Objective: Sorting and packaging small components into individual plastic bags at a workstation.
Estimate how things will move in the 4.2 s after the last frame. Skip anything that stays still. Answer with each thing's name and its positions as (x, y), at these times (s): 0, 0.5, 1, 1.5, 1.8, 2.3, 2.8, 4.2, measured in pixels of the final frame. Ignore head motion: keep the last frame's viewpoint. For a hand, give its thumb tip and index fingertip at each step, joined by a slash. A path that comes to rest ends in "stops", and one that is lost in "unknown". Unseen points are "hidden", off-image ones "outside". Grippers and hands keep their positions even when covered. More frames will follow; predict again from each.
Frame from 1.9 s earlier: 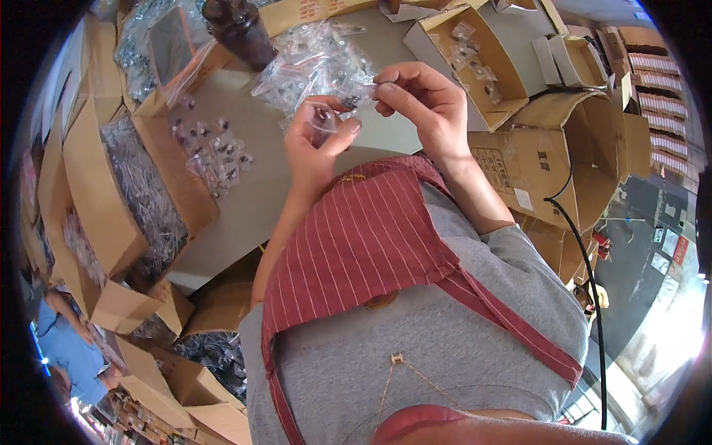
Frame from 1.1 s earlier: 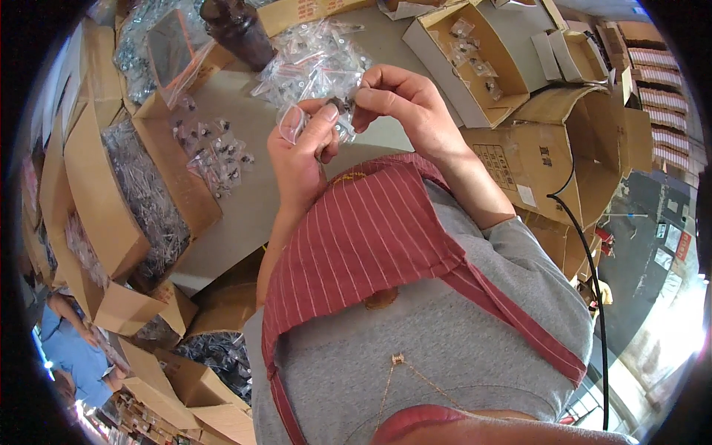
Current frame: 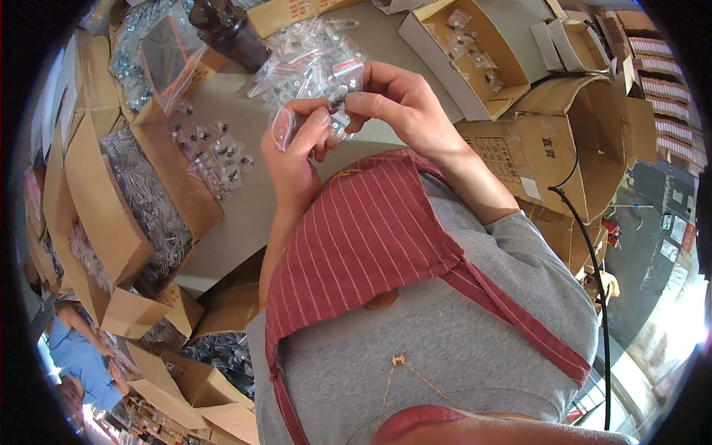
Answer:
clear zip bag of black screws and washer: (346, 95) (350, 98) (344, 102) (345, 108) (341, 111) (341, 109) (343, 110) (368, 132)
small clear zip bag with washer: (284, 128) (305, 145) hidden hidden hidden hidden hidden hidden
left hand: (321, 112)/(323, 108) (315, 157)/(292, 134) (334, 130)/(334, 121) (324, 137)/(326, 130) (317, 140)/(321, 134) (321, 138)/(323, 131) (322, 140)/(322, 132) (355, 114)/(353, 119)
right hand: (352, 101)/(341, 93) (359, 99)/(356, 103) (355, 106)/(349, 118) (367, 100)/(347, 119) (368, 98)/(349, 124) (377, 79)/(356, 120) (372, 95)/(349, 121) (387, 129)/(375, 136)

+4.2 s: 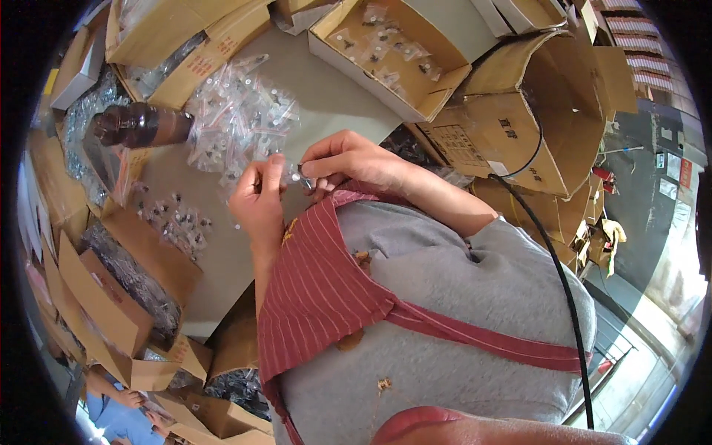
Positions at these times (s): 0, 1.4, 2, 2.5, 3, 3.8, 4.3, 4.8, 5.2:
clear zip bag of black screws and washer: (294, 176) (327, 149) (328, 145) (334, 134) (333, 125) (341, 122) (326, 161) (312, 180) (315, 190)
left hand: (277, 161)/(279, 165) (306, 133)/(320, 141) (310, 131)/(323, 141) (318, 133)/(325, 131) (309, 127)/(332, 135) (331, 143)/(342, 132) (334, 146)/(336, 145) (332, 166)/(324, 172) (334, 178)/(320, 184)
right hand: (308, 171)/(302, 178) (352, 134)/(350, 147) (340, 136)/(341, 130) (346, 130)/(349, 128) (348, 121)/(352, 122) (362, 112)/(360, 119) (350, 162)/(350, 166) (364, 188)/(360, 184) (371, 138)/(369, 127)

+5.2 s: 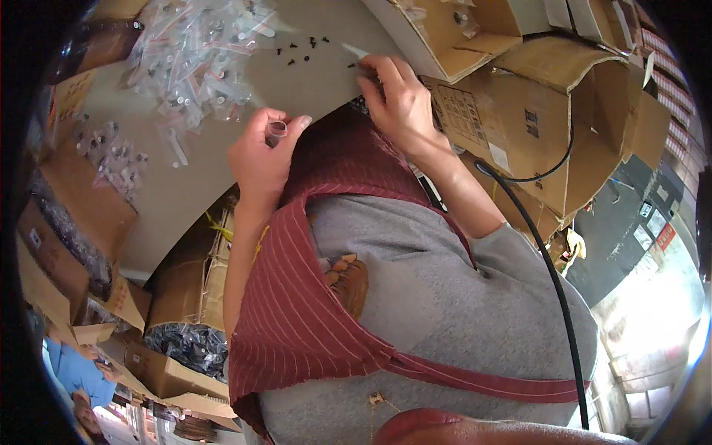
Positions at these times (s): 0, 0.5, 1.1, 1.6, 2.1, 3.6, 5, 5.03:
clear zip bag of black screws and washer: (277, 130) (288, 122) (293, 119) (301, 116) (298, 120) (280, 115) stops
single small black screw: (352, 66) (352, 66) (350, 66) (319, 102) hidden hidden hidden hidden
left hand: (304, 119)/(285, 123) (311, 112)/(294, 111) (317, 110)/(301, 107) (314, 109)/(307, 102) (314, 112)/(310, 92) (288, 108)/(280, 100) (291, 106)/(285, 97) (292, 107)/(287, 97)
right hand: (366, 79)/(368, 65) (356, 70)/(360, 64) (354, 72)/(354, 62) (330, 104)/(320, 99) (327, 110)/(315, 99) (296, 109)/(292, 95) (289, 111)/(281, 96) (290, 112)/(281, 96)

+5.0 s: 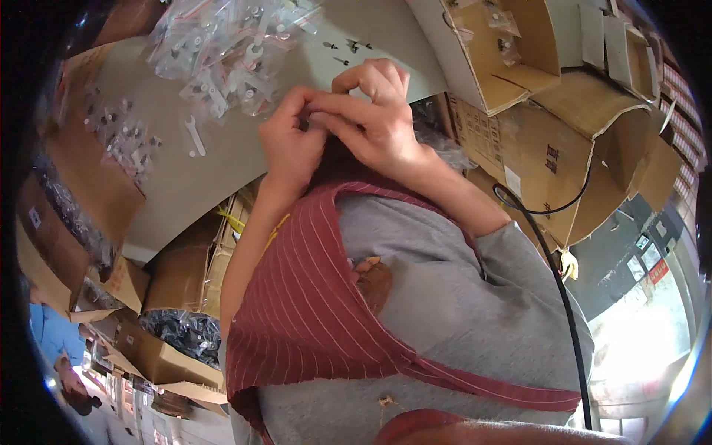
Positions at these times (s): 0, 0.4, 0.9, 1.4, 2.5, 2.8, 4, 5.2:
clear zip bag of black screws and washer: (307, 119) (314, 116) (309, 115) (301, 118) (279, 138) (287, 124) (234, 71) (255, 80)
left hand: (325, 110)/(321, 99) (340, 107)/(332, 103) (339, 103)/(328, 104) (333, 102)/(326, 98) (292, 129)/(285, 114) (295, 120)/(289, 106) (282, 53)/(283, 25) (248, 84)/(240, 75)
right hand: (325, 118)/(319, 100) (364, 78)/(365, 62) (362, 71)/(358, 61) (408, 99)/(398, 77) (301, 138)/(286, 121) (301, 122)/(299, 114) (273, 49)/(202, 60) (280, 72)/(253, 52)

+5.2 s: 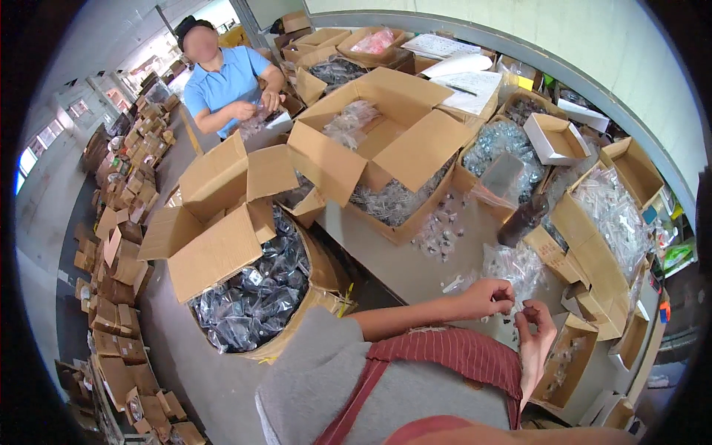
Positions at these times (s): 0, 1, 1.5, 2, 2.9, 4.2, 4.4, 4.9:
clear zip bag of black screws and washer: (514, 310) (511, 314) (505, 300) (530, 292) hidden hidden hidden hidden
bunch of small black screws: (515, 335) (515, 335) (515, 335) (515, 335) (515, 335) (515, 335) (514, 333) (498, 316)
left hand: (511, 309)/(511, 304) (510, 305)/(507, 305) (508, 282)/(508, 283) (521, 300)/(520, 300) (487, 320)/(479, 318) (513, 309)/(510, 325) (506, 307)/(505, 320) (506, 303)/(509, 312)
right hand: (521, 317)/(526, 306) (519, 316)/(518, 319) (515, 311)/(511, 310) (540, 311)/(530, 306) (519, 342)/(538, 335) (520, 330)/(524, 331) (508, 334)/(515, 333) (508, 334)/(512, 330)

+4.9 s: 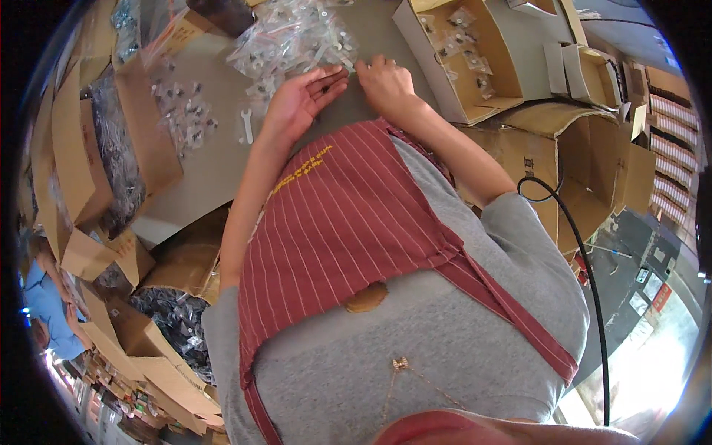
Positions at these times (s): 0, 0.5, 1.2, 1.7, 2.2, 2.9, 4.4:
bunch of small black screws: (326, 89) (334, 87) (128, 137) hidden hidden hidden hidden
left hand: (319, 68)/(336, 68) (323, 72)/(344, 69) (115, 148)/(125, 113) (55, 296)/(54, 290) (75, 289)/(73, 282) unknown
right hand: (369, 82)/(368, 73) (357, 80)/(345, 74) (324, 118)/(309, 110) (337, 105)/(323, 99) (347, 99)/(341, 93) (340, 93)/(337, 87) (331, 91)/(337, 80)

